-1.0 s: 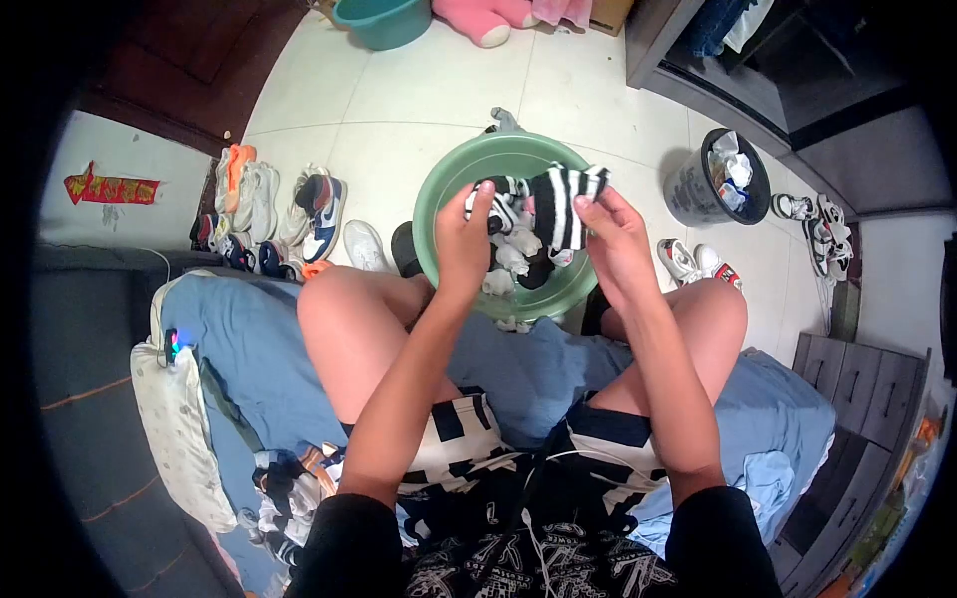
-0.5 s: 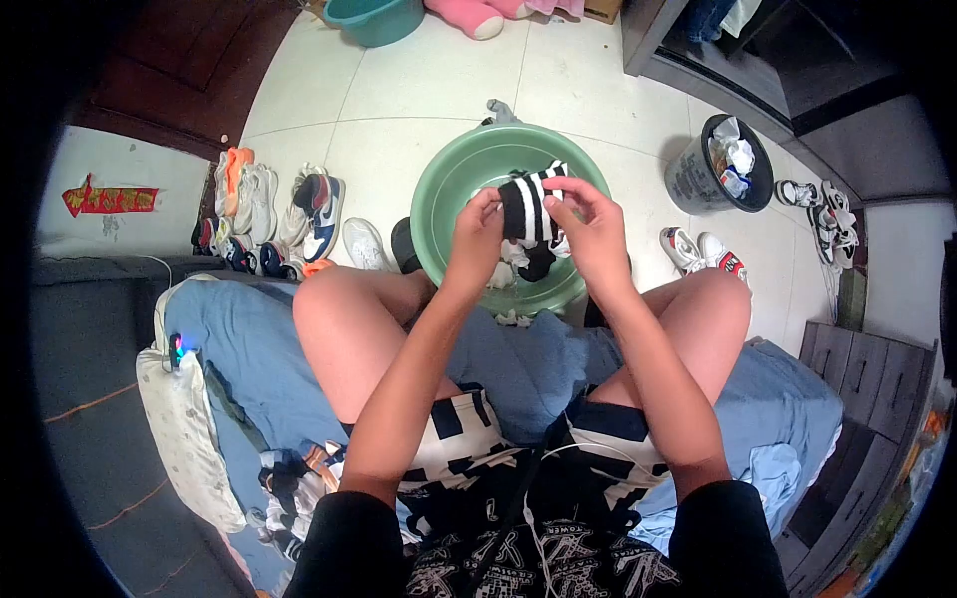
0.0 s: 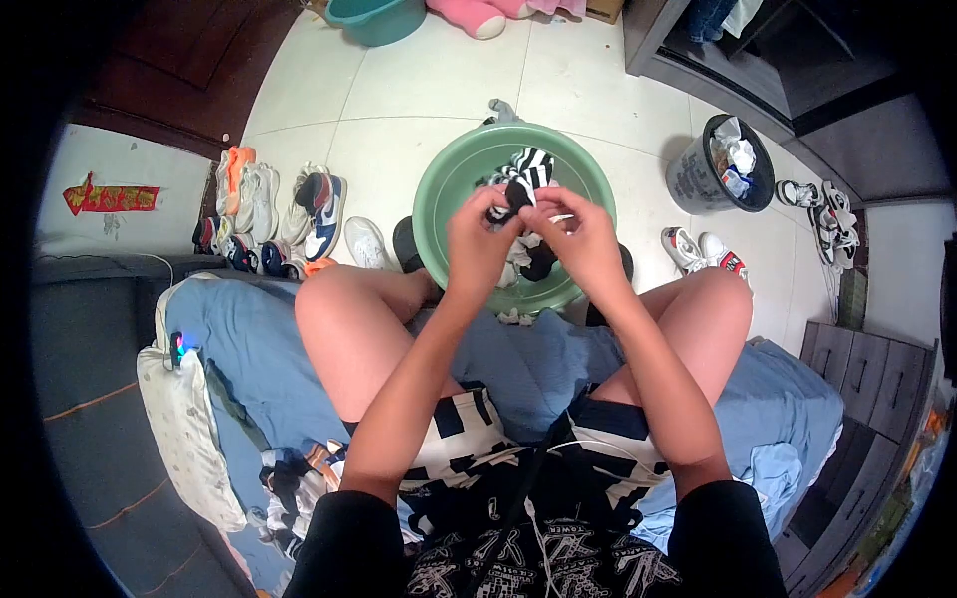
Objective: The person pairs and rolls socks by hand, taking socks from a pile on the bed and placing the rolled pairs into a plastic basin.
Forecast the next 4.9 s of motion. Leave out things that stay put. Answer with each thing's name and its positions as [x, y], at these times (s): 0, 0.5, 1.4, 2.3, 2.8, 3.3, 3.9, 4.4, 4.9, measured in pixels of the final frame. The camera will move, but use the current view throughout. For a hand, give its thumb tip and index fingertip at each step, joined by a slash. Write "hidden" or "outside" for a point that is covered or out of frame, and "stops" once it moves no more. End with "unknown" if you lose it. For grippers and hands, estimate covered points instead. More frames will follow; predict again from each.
black and white striped sock pair: [520, 182] [535, 183] [536, 204] [520, 218] [513, 223] [507, 241] [566, 187] [536, 183] [536, 183]
left hand: [522, 211]/[516, 201] [530, 211]/[523, 194] [526, 220]/[531, 189] [499, 202]/[507, 186] [480, 199]/[495, 182] [504, 204]/[517, 206] [470, 198]/[468, 186] [486, 202]/[491, 199] [380, 273]/[395, 267]
right hand: [535, 213]/[537, 206] [547, 208]/[538, 207] [544, 211]/[531, 219] [540, 219]/[545, 211] [535, 224]/[533, 208] [544, 201]/[528, 206] [586, 183]/[586, 181] [584, 207]/[596, 204] [577, 198]/[571, 198]

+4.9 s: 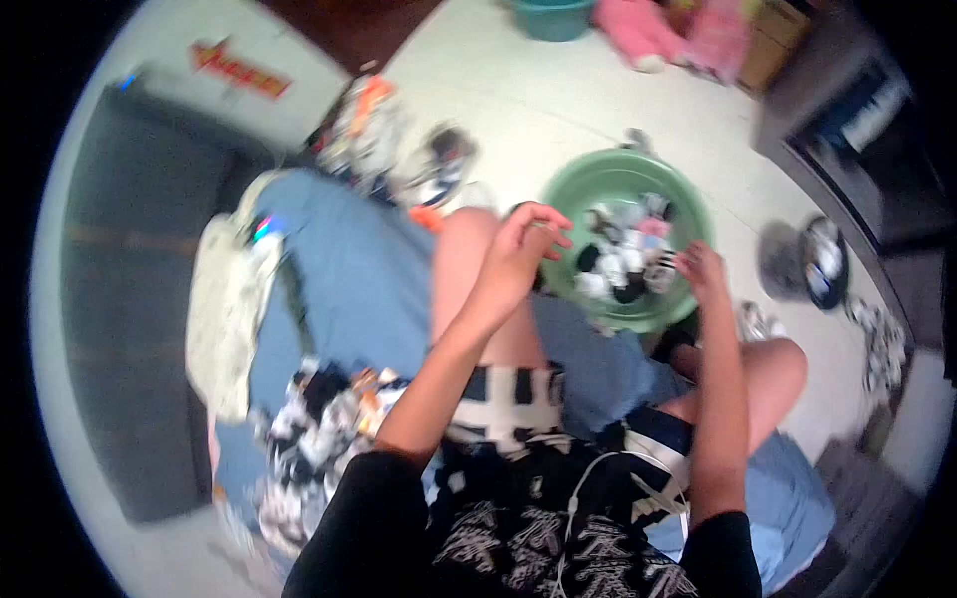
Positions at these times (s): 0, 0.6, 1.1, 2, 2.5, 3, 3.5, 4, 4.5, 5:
black sock with white stripes: hidden hidden [288, 448] [703, 226] [688, 203] [654, 205] [581, 176] [660, 221] [654, 183] [606, 195]
black sock with white stripes: hidden hidden hidden [730, 217] [722, 223] [706, 231] [729, 225] [696, 199] [741, 191] [738, 205]
left hand: [552, 225]/[563, 227] [258, 403]/[260, 402] [301, 457]/[286, 455] [658, 224]/[698, 205] [669, 225]/[685, 187] [635, 190]/[649, 194] [569, 144]/[578, 148] [657, 200]/[655, 196] [600, 148]/[593, 139] [596, 184]/[611, 170]
right hand: [694, 240]/[687, 240] [688, 238]/[679, 239] [690, 237]/[682, 238] [741, 232]/[702, 223] [701, 229]/[696, 216] [699, 228]/[685, 214] [740, 226]/[726, 210] [679, 230]/[688, 218] [754, 215]/[739, 206] [740, 234]/[747, 187]

